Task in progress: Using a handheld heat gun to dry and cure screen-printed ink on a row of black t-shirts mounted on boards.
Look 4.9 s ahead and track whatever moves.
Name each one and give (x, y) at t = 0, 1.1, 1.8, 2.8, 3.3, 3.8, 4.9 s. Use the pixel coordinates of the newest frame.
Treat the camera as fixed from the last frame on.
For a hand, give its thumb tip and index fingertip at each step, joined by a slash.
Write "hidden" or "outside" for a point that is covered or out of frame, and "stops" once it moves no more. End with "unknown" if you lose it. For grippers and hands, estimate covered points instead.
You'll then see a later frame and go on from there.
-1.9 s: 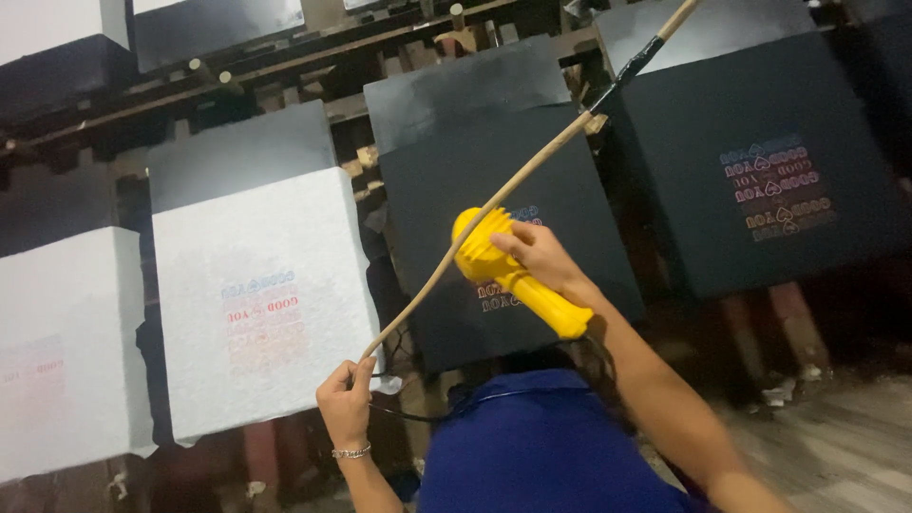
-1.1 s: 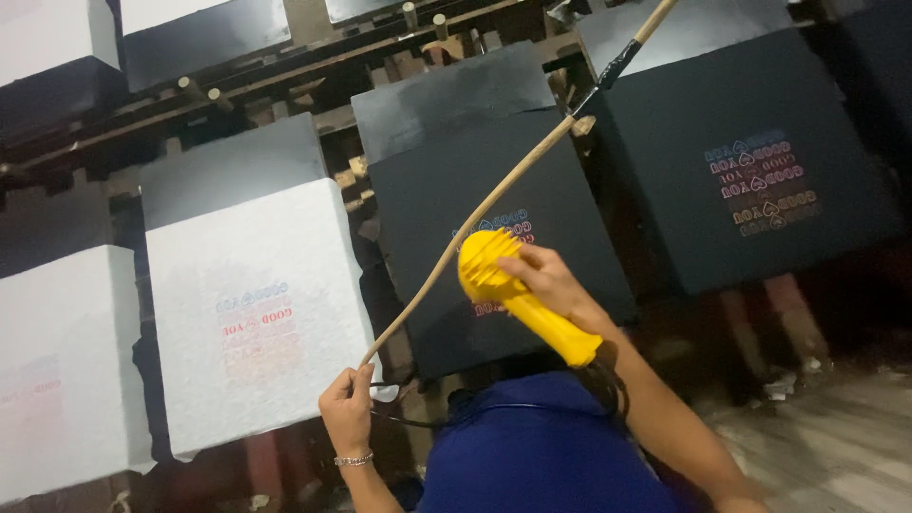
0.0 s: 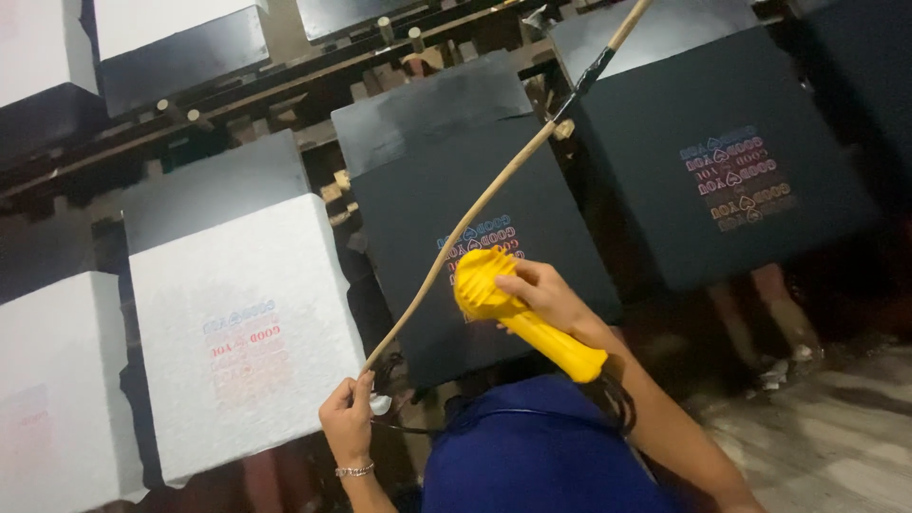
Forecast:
yellow heat gun: (513, 306) (571, 235) (241, 329) (145, 337) (74, 354) (85, 357) (141, 330)
tan extension cord: (492, 192) (523, 273) (261, 387) (143, 408) (126, 372) (136, 386) (163, 323)
left hand: (368, 374)/(365, 410) (330, 456)/(314, 492) outside outside outside outside outside
right hand: (499, 279)/(487, 275) (629, 223)/(567, 204) (236, 304)/(243, 300) (120, 316)/(153, 318) (43, 333)/(79, 337) (46, 337)/(94, 333) (106, 306)/(146, 303)

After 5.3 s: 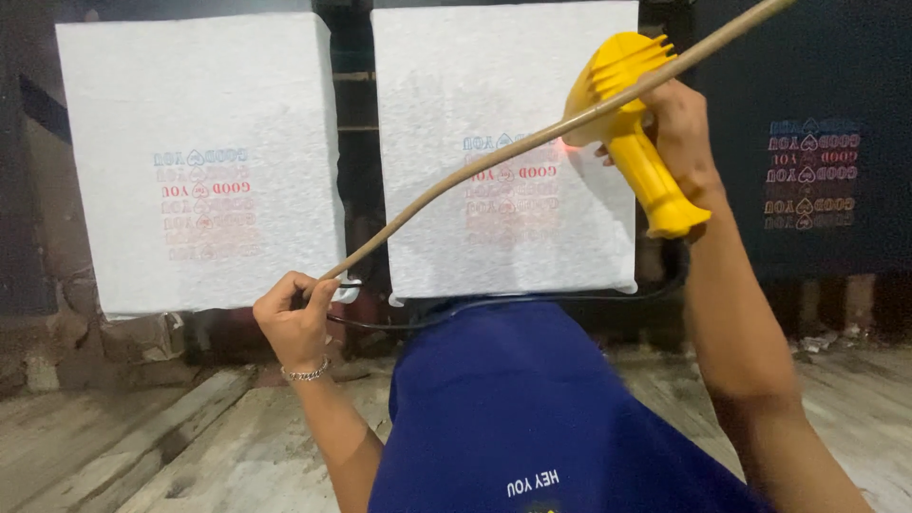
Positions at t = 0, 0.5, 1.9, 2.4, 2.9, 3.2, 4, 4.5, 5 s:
yellow heat gun: (624, 125) (502, 167) (614, 186) (481, 196) (608, 203) (524, 212) (581, 226) (525, 240) (577, 255)
tan extension cord: (549, 134) (564, 158) (525, 173) (529, 184) (530, 177) (523, 184) (524, 187) (556, 189) (574, 152)
left hand: (332, 276)/(324, 304) (330, 289)/(308, 321) (323, 288)/(309, 311) (317, 301)/(303, 325) (338, 289)/(317, 315) (337, 296)/(317, 320) (348, 296)/(328, 319) (343, 306)/(320, 330) (353, 294)/(330, 322)
right hand: (631, 95)/(607, 93) (481, 126)/(491, 141) (617, 151)/(608, 146) (473, 165)/(472, 168) (608, 164)/(602, 183) (503, 182)/(514, 197) (573, 190)/(579, 198) (503, 213)/(502, 214) (554, 217)/(561, 238)

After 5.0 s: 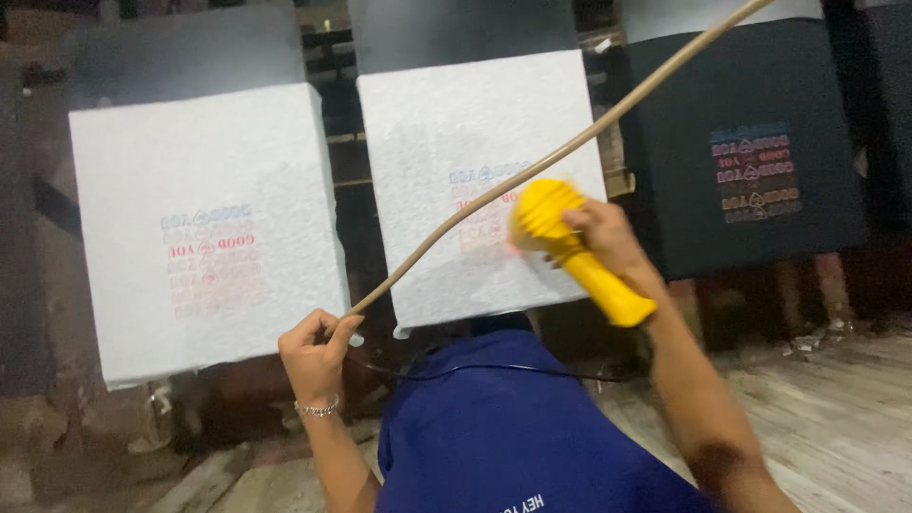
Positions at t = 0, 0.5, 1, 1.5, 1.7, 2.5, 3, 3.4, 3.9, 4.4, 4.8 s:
yellow heat gun: (567, 242) (530, 248) (553, 238) (545, 238) (595, 238) (562, 250) (504, 244) (377, 221) (66, 218) (96, 219) (23, 219)
tan extension cord: (549, 160) (529, 176) (499, 188) (502, 194) (505, 195) (520, 202) (525, 218) (397, 335) (65, 420) (2, 405) (33, 379)
left hand: (365, 312)/(344, 343) (344, 317)/(328, 348) (346, 310)/(324, 344) (343, 313)/(325, 345) (348, 307)/(330, 341) (358, 327)/(336, 353) (350, 348)/(325, 378) (250, 405)/(206, 423) outside outside outside
right hand: (542, 211)/(550, 232) (503, 230)/(506, 235) (541, 210)/(544, 219) (527, 214)/(529, 224) (588, 204)/(591, 223) (540, 226)/(543, 233) (511, 214)/(491, 223) (386, 184)/(364, 187) (24, 181)/(74, 191) (74, 189)/(107, 195) outside/(47, 199)

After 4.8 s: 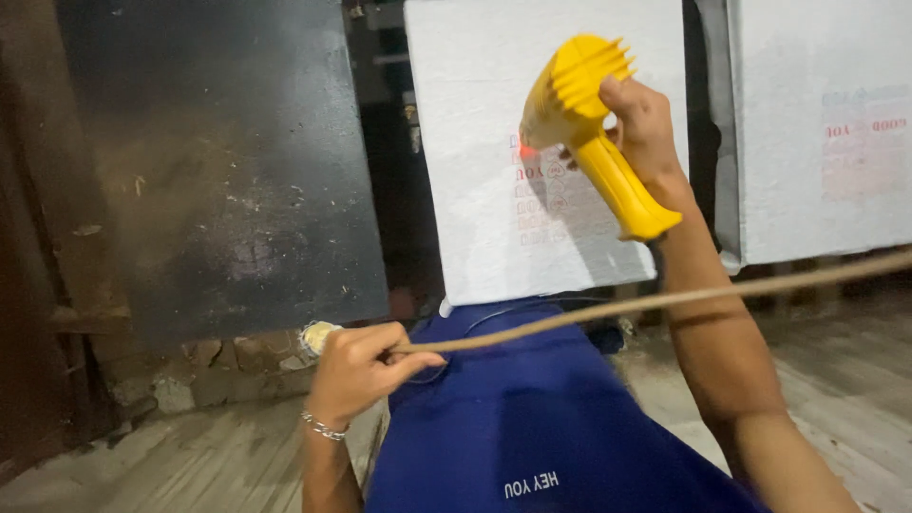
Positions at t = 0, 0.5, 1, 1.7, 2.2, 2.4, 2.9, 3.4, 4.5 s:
yellow heat gun: (591, 128) (646, 128) (688, 112) (692, 162) (652, 153) (610, 171) (599, 171) (620, 192) (710, 230)
tan extension cord: (634, 305) (631, 232) (620, 182) (628, 199) (637, 201) (643, 199) (642, 204) (639, 199) (616, 188)
left hand: (441, 367)/(385, 370) (357, 346)/(334, 345) (297, 341)/(257, 348) (309, 335)/(273, 341) (317, 354)/(283, 358) (321, 354)/(287, 363) (324, 357)/(292, 366) (342, 343)/(312, 350) (362, 320)/(332, 329)
right hand: (604, 84)/(587, 104) (664, 73)/(637, 98) (724, 62)/(695, 86) (721, 110)/(691, 122) (676, 114)/(653, 127) (622, 130)/(608, 139) (600, 136)/(590, 150) (624, 157)/(616, 175) (731, 193)/(689, 194)

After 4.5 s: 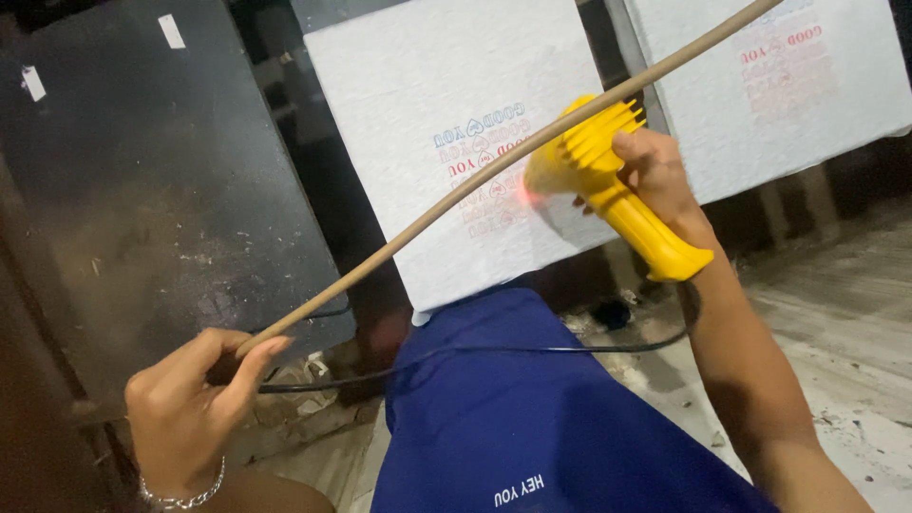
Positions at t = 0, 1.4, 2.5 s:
yellow heat gun: (610, 178) (562, 202) (520, 127)
tan extension cord: (506, 160) (528, 169) (559, 245)
left hand: (281, 342)/(255, 357) (306, 351)/(273, 368) (328, 501)/outside
right hand: (610, 138)/(587, 149) (557, 177)/(537, 174) (523, 104)/(524, 119)

